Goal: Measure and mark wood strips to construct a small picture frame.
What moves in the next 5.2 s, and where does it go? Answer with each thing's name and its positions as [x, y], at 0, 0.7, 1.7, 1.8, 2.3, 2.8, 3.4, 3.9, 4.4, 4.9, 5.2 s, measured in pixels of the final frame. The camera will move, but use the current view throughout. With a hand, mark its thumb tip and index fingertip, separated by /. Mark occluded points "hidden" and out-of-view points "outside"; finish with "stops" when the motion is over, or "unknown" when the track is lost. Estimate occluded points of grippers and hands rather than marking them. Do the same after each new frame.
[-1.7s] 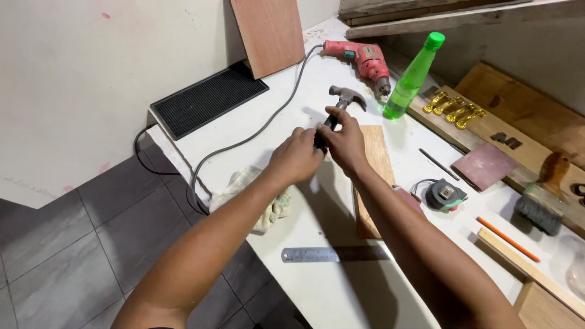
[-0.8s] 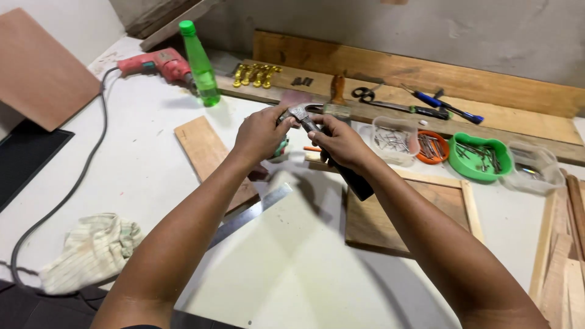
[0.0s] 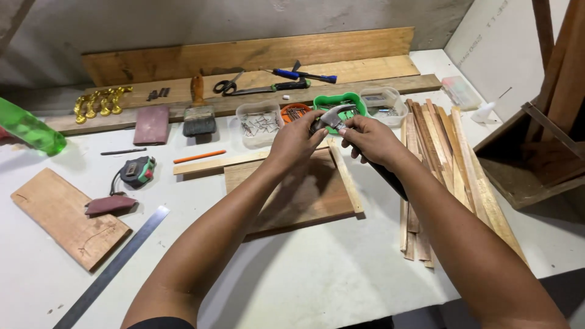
claw hammer with black handle: [366, 149] [379, 139] [380, 142] [380, 141] [382, 137] [376, 133] [308, 158] [205, 201] [102, 281] [72, 290] [72, 291]
left hand: [327, 131]/[321, 113] [354, 151]/[341, 139] [354, 151]/[340, 140] [354, 150]/[340, 140] [354, 150]/[340, 138] [351, 142]/[336, 126] [264, 135]/[259, 120] [137, 193]/[127, 181] [5, 293]/outside outside outside
right hand: [342, 131]/[342, 134] [367, 139]/[372, 133] [369, 143]/[370, 131] [369, 140]/[372, 128] [371, 136]/[372, 125] [365, 132]/[365, 122] [281, 146]/[283, 128] [167, 198]/[167, 177] [42, 294]/[54, 273] [3, 309]/[24, 286] [2, 307]/[24, 283]

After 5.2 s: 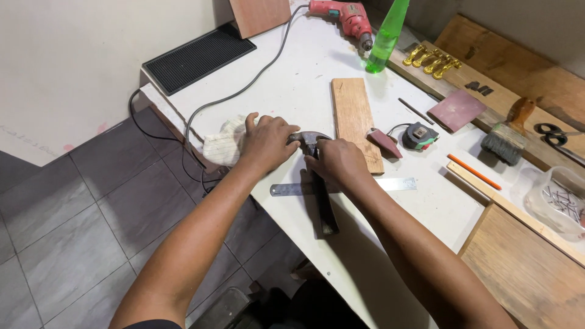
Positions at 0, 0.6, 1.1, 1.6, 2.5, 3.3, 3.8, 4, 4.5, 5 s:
left hand: [298, 145]/[297, 131] [437, 162]/[448, 150] outside outside outside outside outside outside outside outside
right hand: [307, 160]/[322, 156] [431, 177]/[444, 165] outside outside outside outside outside outside outside outside

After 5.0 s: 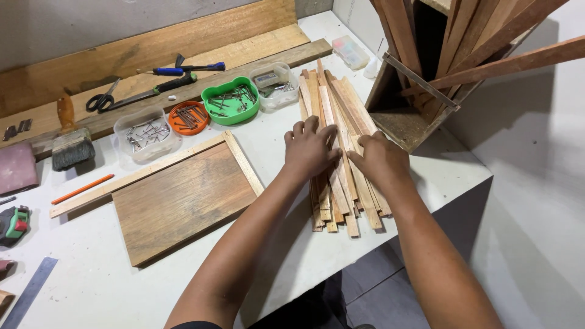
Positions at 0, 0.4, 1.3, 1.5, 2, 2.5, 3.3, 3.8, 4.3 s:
long yellowish wood slat: hidden hidden [353, 132] [348, 136] [340, 138] hidden hidden hidden hidden
pile of wood strips: [343, 155] [342, 154] [334, 169] [334, 169] [334, 169] [340, 158] [335, 158] [339, 161] [328, 167]
left hand: [339, 153]/[333, 128] [347, 154]/[325, 131] [328, 122]/[327, 112] [341, 126]/[339, 118] [336, 131]/[332, 117] [336, 153]/[334, 136] [337, 153]/[325, 136] [336, 138]/[326, 122] [336, 125]/[337, 118]
right hand: [349, 154]/[363, 143] [365, 146]/[371, 134] [354, 124]/[351, 114] [349, 127]/[347, 118] [345, 134]/[342, 125] [359, 152]/[363, 138] [341, 144]/[350, 138] [364, 119]/[364, 103] [342, 124]/[344, 111]

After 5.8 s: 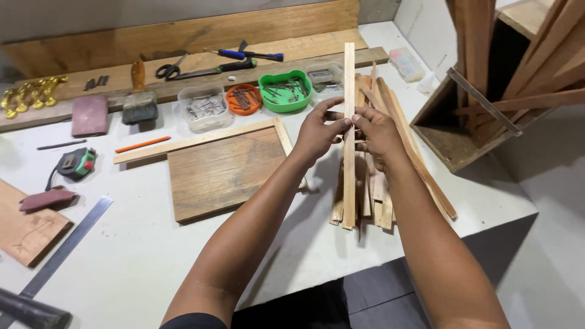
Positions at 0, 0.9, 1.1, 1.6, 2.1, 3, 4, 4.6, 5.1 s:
claw hammer with black handle: [23, 309] [23, 309] [23, 309] [23, 309] [23, 309] [23, 309] [23, 309] [14, 299] [14, 298]
long pale wood strip: [349, 135] [157, 169] [118, 185] [24, 234] outside outside outside outside outside
left hand: [350, 121]/[344, 100] [107, 168]/[97, 150] [52, 190]/[36, 175] outside outside outside outside outside outside
right hand: [354, 117]/[347, 112] [108, 161]/[106, 159] [51, 183]/[50, 182] outside outside outside outside outside outside

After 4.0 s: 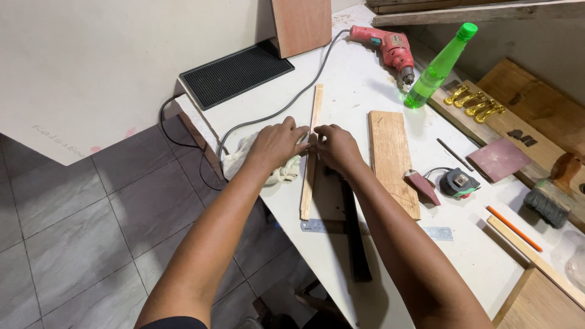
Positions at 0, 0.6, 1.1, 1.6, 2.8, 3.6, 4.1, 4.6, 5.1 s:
claw hammer with black handle: [353, 219] [352, 216] [354, 218] [388, 189] [444, 137] [445, 124] stops
left hand: [308, 146]/[305, 129] [325, 158]/[324, 138] [339, 174]/[345, 165] [413, 198]/[413, 177] [465, 134]/[474, 128] [543, 200]/[560, 178] outside outside outside
right hand: [311, 143]/[317, 131] [332, 181]/[334, 163] [342, 175]/[340, 171] [437, 164]/[435, 154] [504, 135]/[515, 133] [558, 199]/[568, 187] outside outside outside

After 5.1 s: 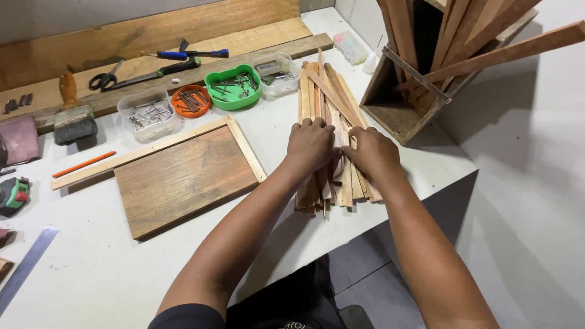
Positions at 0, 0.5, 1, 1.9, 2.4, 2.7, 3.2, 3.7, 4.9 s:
short thin wood strip: [337, 142] [337, 142] [350, 139] [345, 131] [342, 123] [345, 133] [317, 129] [222, 146] outside
pile of wood strips: [336, 146] [332, 147] [329, 150] [333, 159] stops
left hand: [338, 152]/[329, 134] [346, 175]/[322, 135] [344, 136]/[334, 124] [341, 125]/[347, 113] [341, 126]/[345, 114] [343, 129]/[348, 121] [312, 125]/[316, 117] [220, 143]/[208, 133] outside
right hand: [344, 150]/[351, 134] [334, 147]/[349, 127] [347, 123]/[350, 122] [348, 118]/[347, 113] [346, 118]/[348, 113] [351, 120]/[352, 110] [319, 113]/[318, 107] [211, 131]/[212, 129] outside

